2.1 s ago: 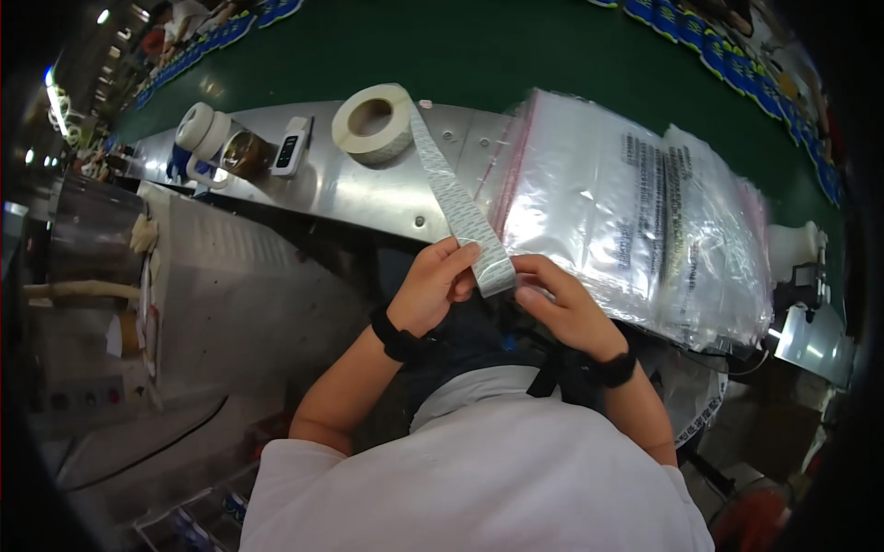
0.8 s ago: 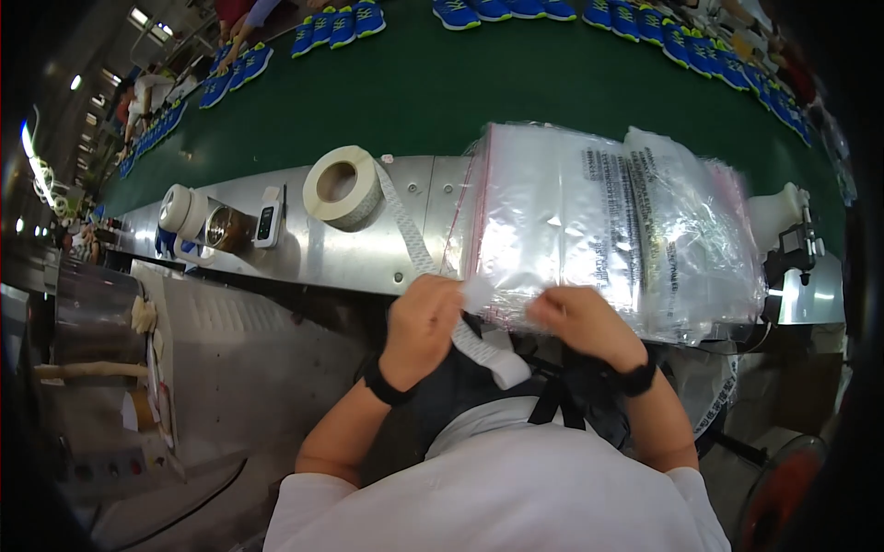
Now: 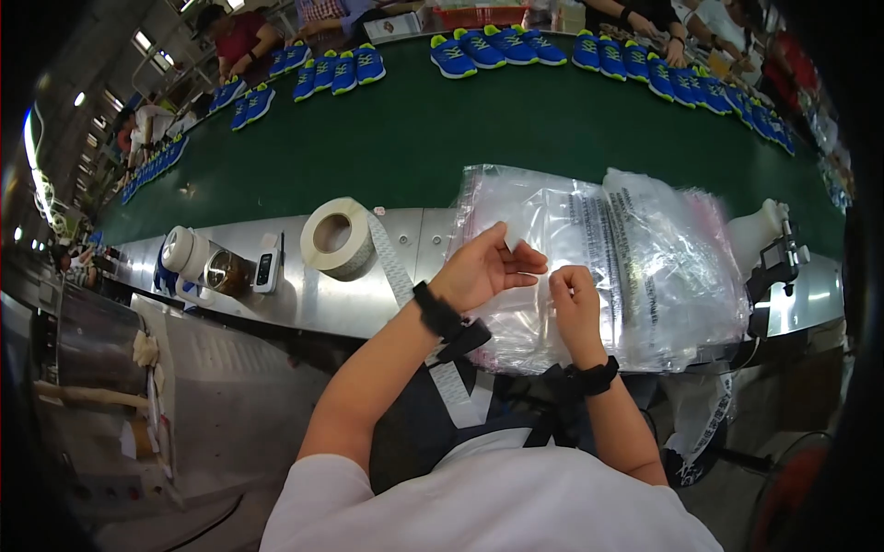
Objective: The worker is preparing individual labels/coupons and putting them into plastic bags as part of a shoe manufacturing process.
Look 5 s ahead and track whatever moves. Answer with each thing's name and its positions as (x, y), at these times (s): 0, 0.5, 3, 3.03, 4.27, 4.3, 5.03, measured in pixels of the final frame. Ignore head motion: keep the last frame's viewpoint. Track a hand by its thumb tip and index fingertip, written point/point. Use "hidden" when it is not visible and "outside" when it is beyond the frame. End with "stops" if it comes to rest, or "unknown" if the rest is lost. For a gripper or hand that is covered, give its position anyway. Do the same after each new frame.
clear plastic zip bag: (539, 262) (543, 263) (670, 264) (670, 264) (670, 264) (670, 264) hidden
clear plastic zip bag: hidden hidden (535, 260) (534, 262) (543, 258) (542, 258) (684, 254)
left hand: (501, 235)/(525, 255) (515, 232)/(536, 267) (495, 356)/(485, 323) (496, 357)/(485, 320) (529, 249)/(536, 251) (533, 251)/(537, 253) (509, 319)/(497, 225)
right hand: (555, 282)/(558, 286) (519, 315)/(537, 286) (488, 297)/(516, 276) (490, 295)/(515, 275) (557, 272)/(556, 268) (552, 272)/(551, 268) (749, 308)/(742, 309)

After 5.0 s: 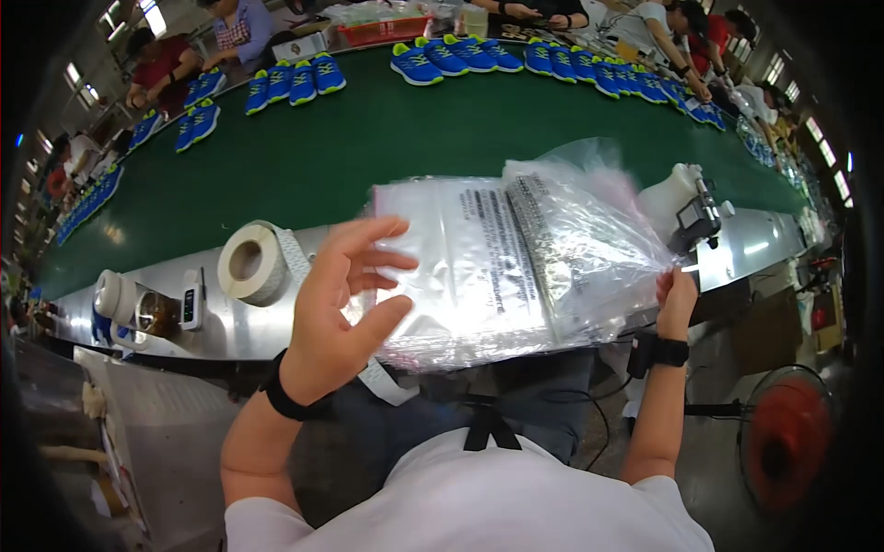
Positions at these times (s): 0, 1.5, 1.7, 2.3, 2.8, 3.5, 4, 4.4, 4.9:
orange-bladed pedestal fan: (787, 442) (787, 442) (787, 442) (787, 442) (787, 442) (828, 393) (816, 400) (802, 419) (799, 421)
clear plastic zip bag: (597, 228) (577, 207) (577, 207) (567, 233) (597, 236) stops
left hand: (398, 303)/(377, 217) (111, 411)/(58, 224) (111, 498)/(50, 433) (92, 490)/(88, 509) (491, 282)/(507, 273) (540, 229)/(558, 198) (558, 202)/(562, 174) (563, 214)/(565, 187) (552, 209)/(557, 189)

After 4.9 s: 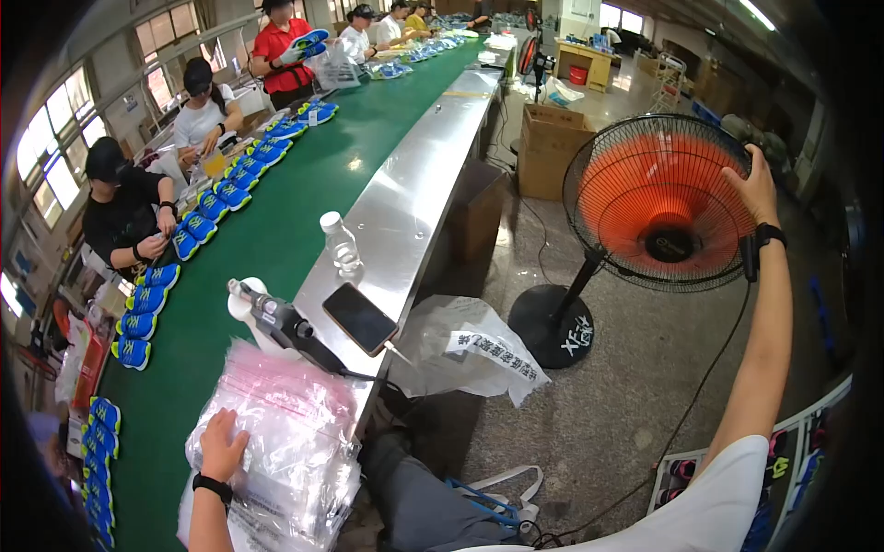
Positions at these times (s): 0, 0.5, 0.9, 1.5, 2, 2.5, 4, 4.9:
left hand: (244, 439)/(232, 417) (238, 441)/(230, 419) (235, 444)/(225, 421) (211, 454)/(199, 435) (235, 493)/(214, 475) (245, 485)/(222, 467) (263, 482)/(230, 460) (275, 490)/(232, 459)
right hand: (727, 167)/(748, 142) (734, 131)/(739, 135) (741, 135)/(734, 143) (701, 294)/(678, 296) (640, 272)/(623, 261) (637, 271)/(624, 261) (644, 285)/(625, 281) (610, 262)/(607, 267)

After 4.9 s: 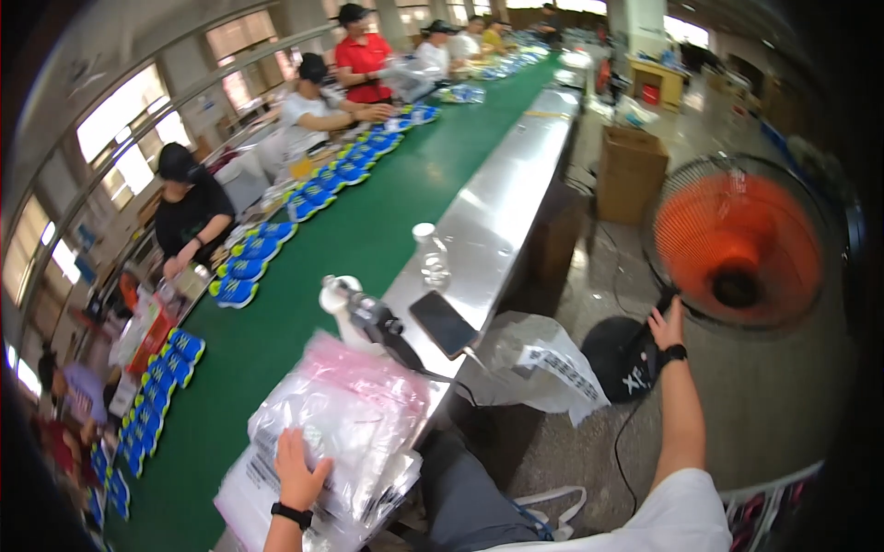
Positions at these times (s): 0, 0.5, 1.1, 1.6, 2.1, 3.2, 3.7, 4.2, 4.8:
orange-bladed pedestal fan: (735, 244) (715, 248) stops
left hand: (328, 467)/(295, 433) (332, 487)/(302, 458) (351, 502)/(316, 466) (367, 551)/(340, 525) outside outside outside outside outside
right hand: (677, 296)/(675, 299) (647, 284)/(668, 249) (634, 294)/(648, 258) (379, 468)/(351, 442) (370, 454)/(345, 429) outside outside outside (294, 538)/(296, 536)

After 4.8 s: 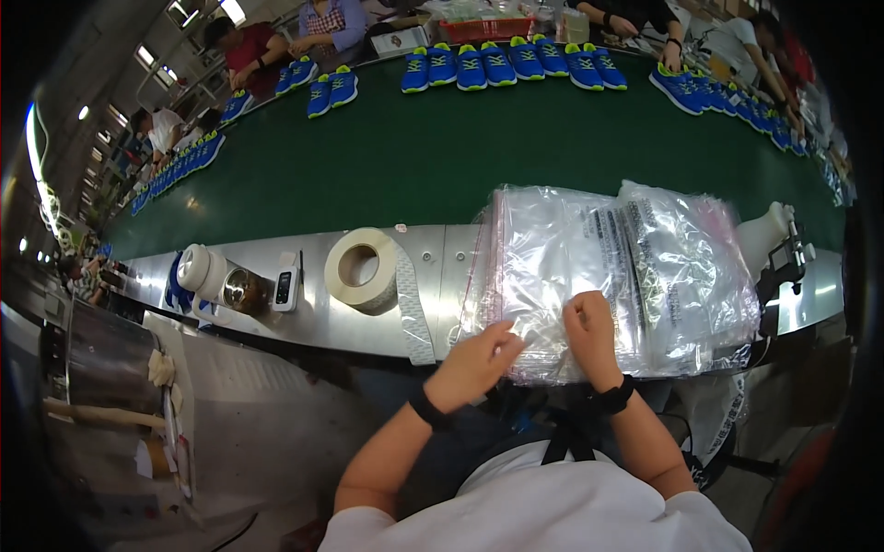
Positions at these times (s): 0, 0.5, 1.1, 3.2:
roll of labels with trailing strip: (410, 306) (410, 306) (410, 306) (481, 342)
clear plastic zip bag: (564, 280) (563, 271) (674, 243) (693, 273)
small white label: (527, 316) (554, 282) hidden hidden
left hand: (516, 340)/(513, 320) (552, 266)/(561, 260) (516, 323)/(513, 290) (366, 330)/(357, 317)
right hand: (565, 309)/(570, 311) (592, 304)/(594, 304) (700, 276)/(688, 280) (581, 371)/(583, 385)

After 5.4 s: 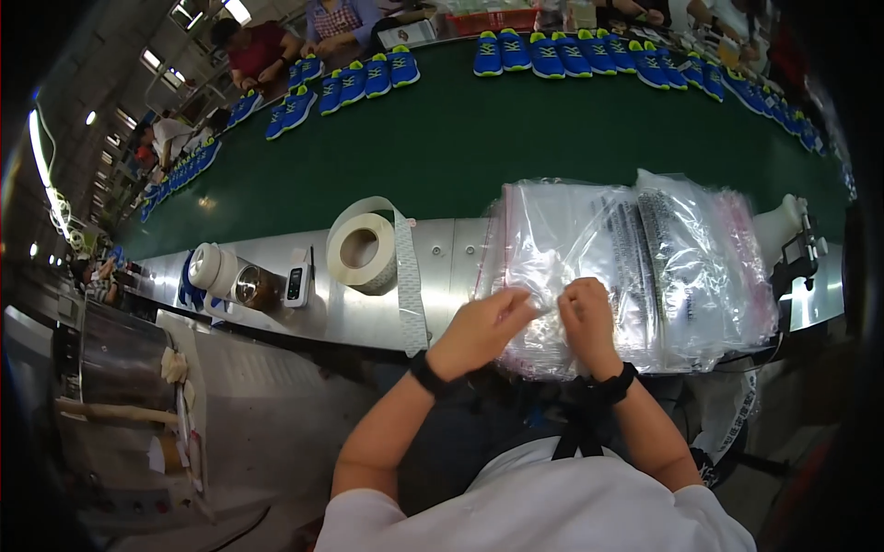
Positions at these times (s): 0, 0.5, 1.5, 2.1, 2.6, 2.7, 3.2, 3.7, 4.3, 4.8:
roll of labels with trailing strip: (409, 283) (409, 283) (409, 283) (439, 302) (428, 339) (439, 333) (435, 326) (437, 308) (435, 307) (437, 273)
clear plastic zip bag: (573, 273) (570, 272) (700, 265) stops
small white label: (533, 302) (570, 274) hidden hidden hidden hidden hidden hidden hidden hidden
small white label: hidden hidden hidden hidden hidden hidden hidden hidden (494, 376) (445, 359)
left hand: (528, 318)/(527, 300) (568, 256)/(574, 255) (397, 360)/(397, 367) (469, 347)/(477, 342) (453, 347)/(459, 338) (458, 353)/(445, 338) (483, 380)/(464, 348) (494, 389)/(494, 378) (475, 377)/(486, 372) (427, 349)/(442, 354)
right hand: (567, 297)/(569, 297) (592, 287)/(592, 285) (681, 329)/(679, 306) (687, 293)/(692, 266) (514, 380)/(506, 381) (517, 378)/(512, 382) (515, 391)/(506, 395) (506, 392)/(506, 388) (511, 385)/(511, 384) (511, 397)/(513, 393)

